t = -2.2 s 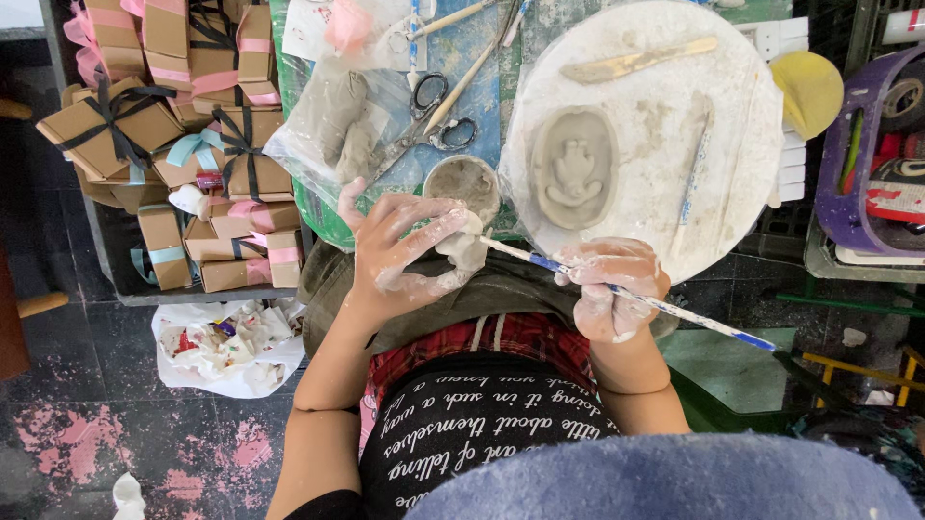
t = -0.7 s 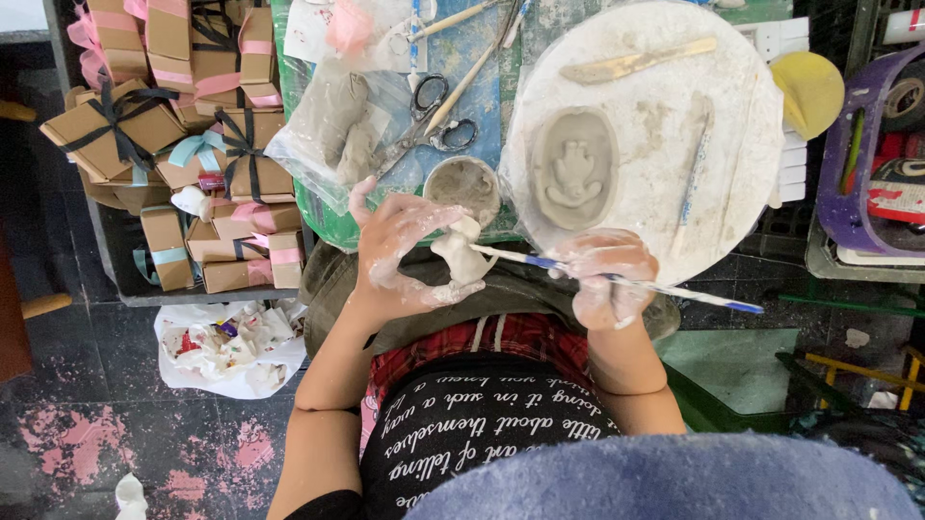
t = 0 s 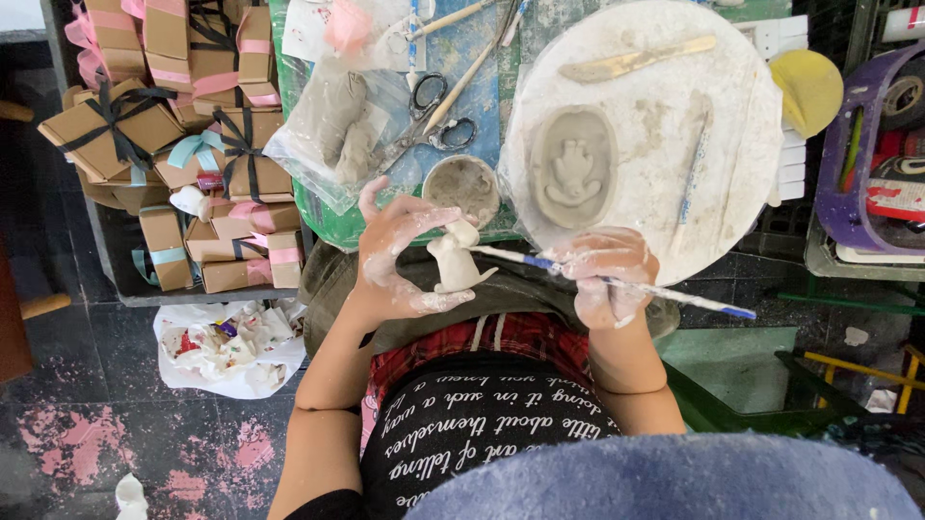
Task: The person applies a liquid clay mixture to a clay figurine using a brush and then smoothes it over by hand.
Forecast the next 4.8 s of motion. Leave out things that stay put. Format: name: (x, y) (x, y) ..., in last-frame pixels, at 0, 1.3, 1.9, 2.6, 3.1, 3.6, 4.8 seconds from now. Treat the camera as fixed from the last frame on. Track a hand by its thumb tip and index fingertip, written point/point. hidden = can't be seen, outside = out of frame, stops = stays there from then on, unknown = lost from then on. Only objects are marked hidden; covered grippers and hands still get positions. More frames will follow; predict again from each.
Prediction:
small clay animal figurine: (457, 259) (452, 253) (459, 260) (465, 256) (463, 256) (464, 258) (479, 246)
blue and white paintbrush: (610, 282) (625, 279) (615, 276) (624, 284) (629, 269) stops
left hand: (475, 293)/(452, 212) (472, 293)/(451, 208) (478, 299)/(465, 217) (480, 280)/(468, 217) (481, 285)/(461, 215) (479, 299)/(468, 214) (473, 260)/(482, 212)
right hand: (588, 280)/(585, 268) (604, 277)/(597, 267) (584, 268)/(581, 264) (601, 285)/(606, 268) (613, 272)/(614, 256) (616, 269)/(605, 256) (592, 266)/(598, 257)

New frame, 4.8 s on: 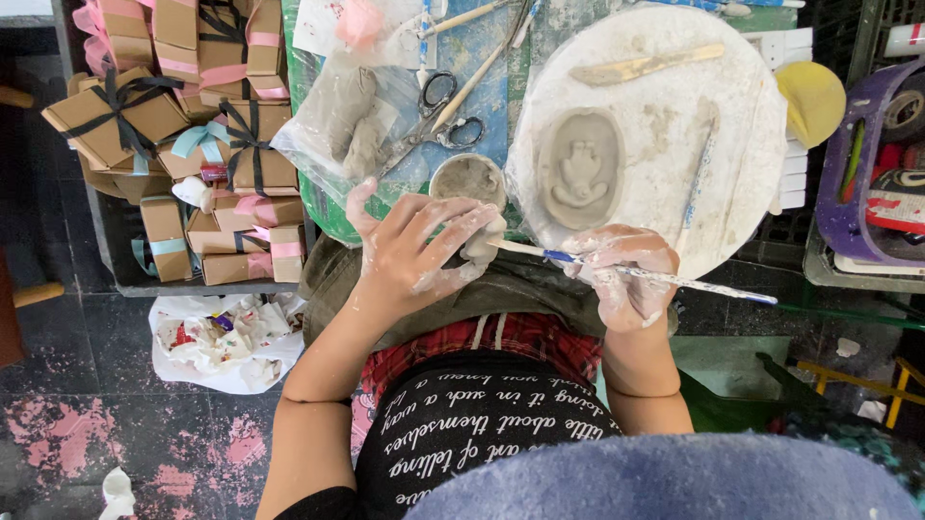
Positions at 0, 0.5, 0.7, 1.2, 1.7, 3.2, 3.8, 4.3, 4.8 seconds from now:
blue and white paintbrush: (632, 272) (648, 278) (624, 281) (630, 285) (638, 290) (636, 248) (608, 275) (606, 273) (630, 260)
left hand: (476, 258)/(487, 210) (471, 249)/(486, 210) (470, 247)/(487, 210) (471, 234)/(490, 220) (470, 234)/(491, 219) (484, 252)/(463, 201) (488, 272)/(456, 208) (493, 262)/(470, 209) (488, 274)/(479, 214)
right hand: (597, 266)/(602, 257) (608, 265)/(612, 261) (581, 263)/(590, 265) (581, 266)/(591, 269) (586, 269)/(593, 271) (627, 244)/(631, 234) (585, 270)/(610, 258) (579, 267)/(594, 259) (602, 257)/(614, 243)

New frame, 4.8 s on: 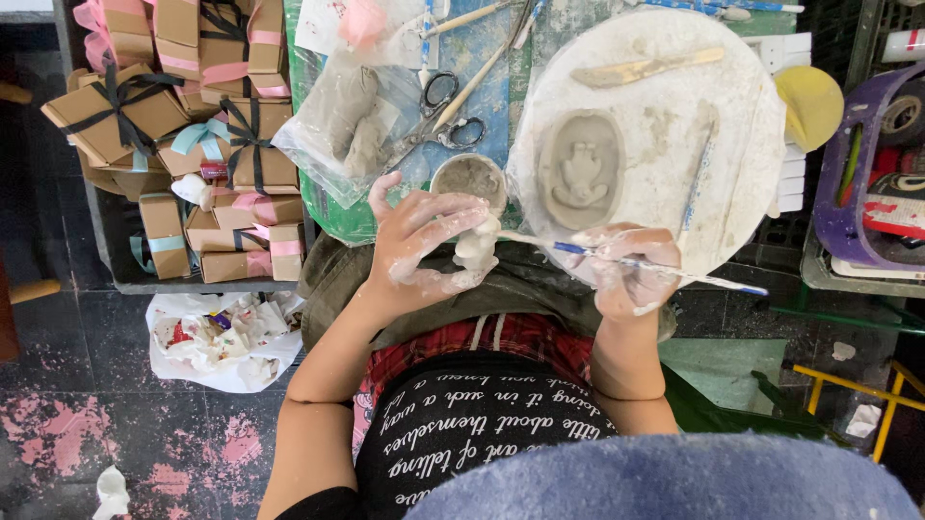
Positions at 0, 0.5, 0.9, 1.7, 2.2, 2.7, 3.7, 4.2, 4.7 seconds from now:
blue and white paintbrush: (630, 261) (647, 259) (641, 257) (648, 216) (625, 265) (636, 266) (647, 256) (641, 244) (612, 245)
left hand: (489, 274)/(482, 214) (488, 267)/(488, 222) (482, 247)/(493, 226) (485, 246)/(485, 232) (503, 282)/(475, 208) (506, 283)/(478, 215) (504, 286)/(481, 218) stops
right hand: (602, 258)/(615, 245) (617, 256)/(635, 244) (597, 253)/(609, 244) (623, 212)/(633, 206) (605, 256)/(621, 246) (609, 259)/(622, 253) (621, 248)/(630, 241) (620, 239)/(627, 230) (603, 240)/(605, 234)

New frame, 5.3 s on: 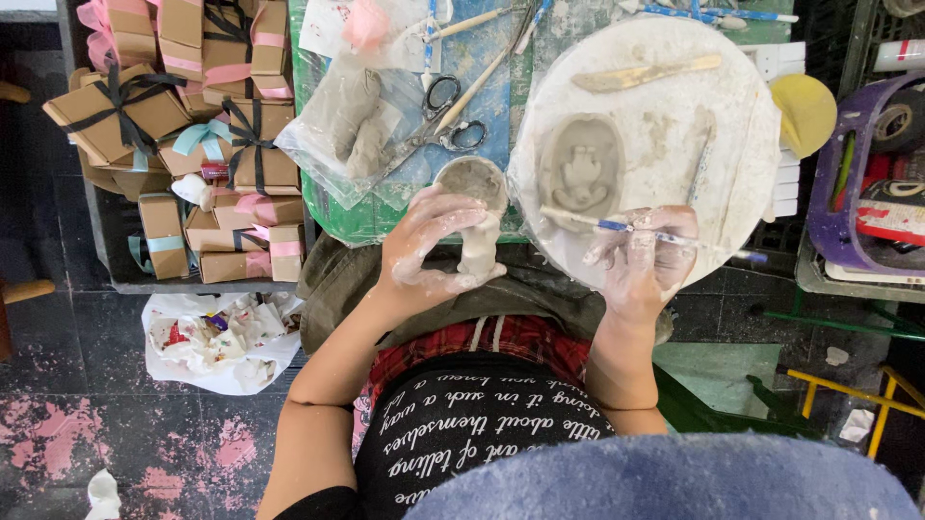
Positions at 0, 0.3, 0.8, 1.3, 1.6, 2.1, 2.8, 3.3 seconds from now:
small clay animal figurine: (480, 246) (477, 235) (481, 229) (491, 228) (508, 236) (508, 241) (645, 222) (658, 187)
blue and white paintbrush: (650, 234) (634, 241) (613, 270) (664, 255) (592, 235) (557, 258) (699, 223) (703, 205)
left hand: (502, 274)/(477, 213) (500, 256)/(474, 206) (498, 251)/(470, 197) (498, 247)/(490, 196) (509, 259)/(507, 200) (506, 256)/(508, 205) (620, 252)/(665, 187) (599, 222)/(626, 141)
right hand: (643, 228)/(646, 218) (625, 239)/(625, 229) (586, 258)/(586, 249) (651, 251)/(647, 233) (555, 245)/(571, 234) (523, 256)/(538, 259) (626, 243)/(687, 215) (635, 204)/(698, 195)

